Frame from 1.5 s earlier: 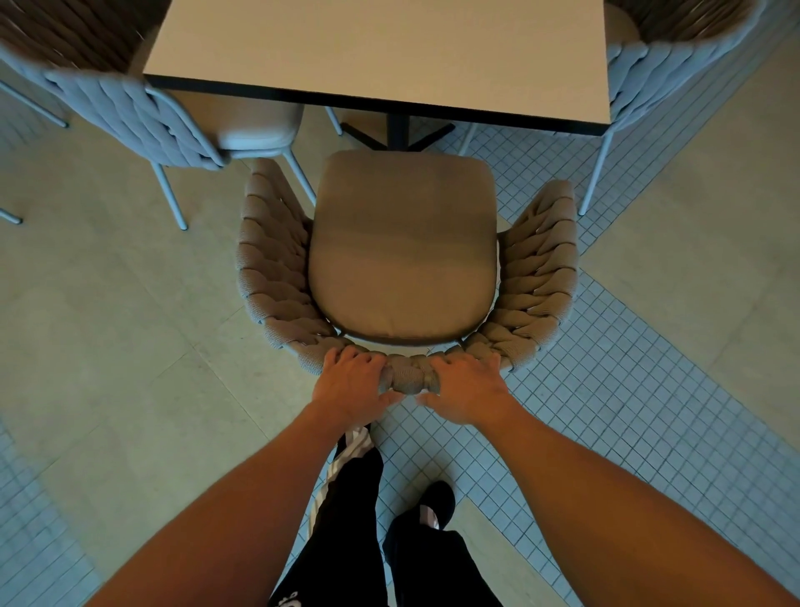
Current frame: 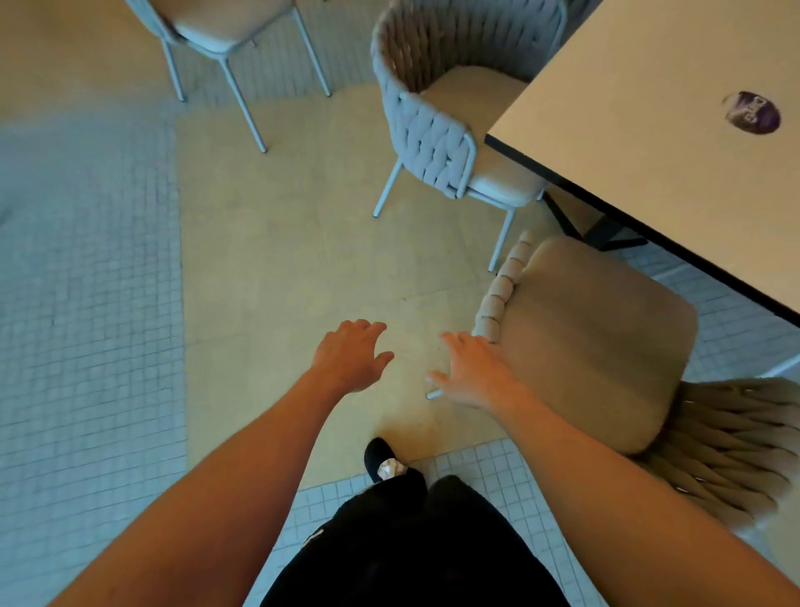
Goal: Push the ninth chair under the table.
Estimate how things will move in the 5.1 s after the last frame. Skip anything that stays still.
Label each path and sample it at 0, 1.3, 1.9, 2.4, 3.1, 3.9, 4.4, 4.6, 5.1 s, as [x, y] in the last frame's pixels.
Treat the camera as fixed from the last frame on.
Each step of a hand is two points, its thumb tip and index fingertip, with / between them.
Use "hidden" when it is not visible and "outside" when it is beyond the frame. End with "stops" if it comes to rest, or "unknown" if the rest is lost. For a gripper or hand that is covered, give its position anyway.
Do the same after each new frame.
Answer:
left hand: [391, 349]/[382, 321] [288, 148]/[282, 135] [239, 51]/[243, 42] [285, 10]/[294, 5] outside outside/[432, 2] [399, 5]/[420, 16] stops
right hand: [424, 369]/[441, 338] [321, 156]/[334, 144] [265, 74]/[289, 69] [300, 29]/[327, 32] outside/[395, 3] outside/[404, 28] [391, 9]/[397, 37] [391, 11]/[396, 36] [396, 18]/[403, 42]

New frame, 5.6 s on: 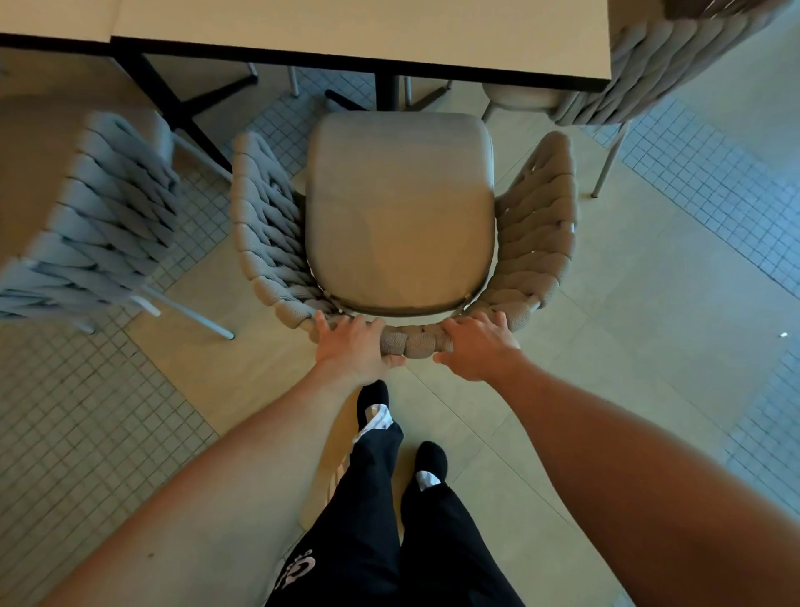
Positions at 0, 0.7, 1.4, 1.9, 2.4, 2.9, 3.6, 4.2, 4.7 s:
grey woven-back chair: [401, 233] [404, 225] [385, 202] stops
grey woven-back chair: [69, 200] [69, 200] [69, 200] [69, 200] [69, 200] [69, 200] [67, 209] [87, 220] [88, 238]
left hand: [406, 356]/[381, 332] [373, 351]/[342, 316] [171, 419]/[153, 401] outside outside outside outside outside outside
right hand: [432, 354]/[442, 331] [405, 368]/[414, 325] [225, 411]/[225, 358] [53, 475]/[51, 417] outside outside outside outside outside

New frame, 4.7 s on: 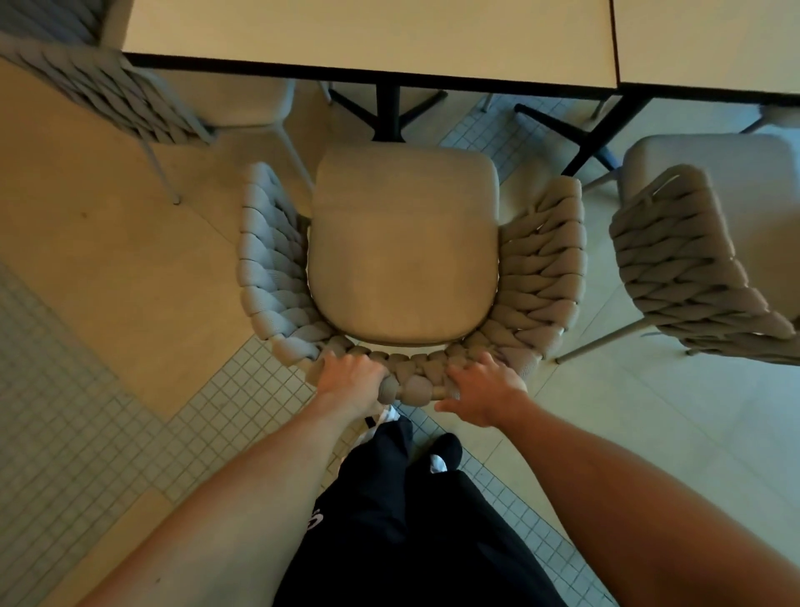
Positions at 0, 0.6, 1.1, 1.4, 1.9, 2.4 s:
grey woven-back chair: [405, 265] [417, 226] [426, 220] [435, 206] [448, 195] [447, 198]
left hand: [382, 403]/[382, 381] [406, 341]/[406, 328] [424, 332]/[424, 320] [431, 314]/[433, 301] [448, 297]/[447, 284] [458, 305]/[447, 283]
right hand: [434, 403]/[451, 371] [457, 338]/[468, 312] [477, 326]/[488, 302] [483, 312]/[491, 289] [498, 291]/[507, 274] [498, 296]/[506, 274]

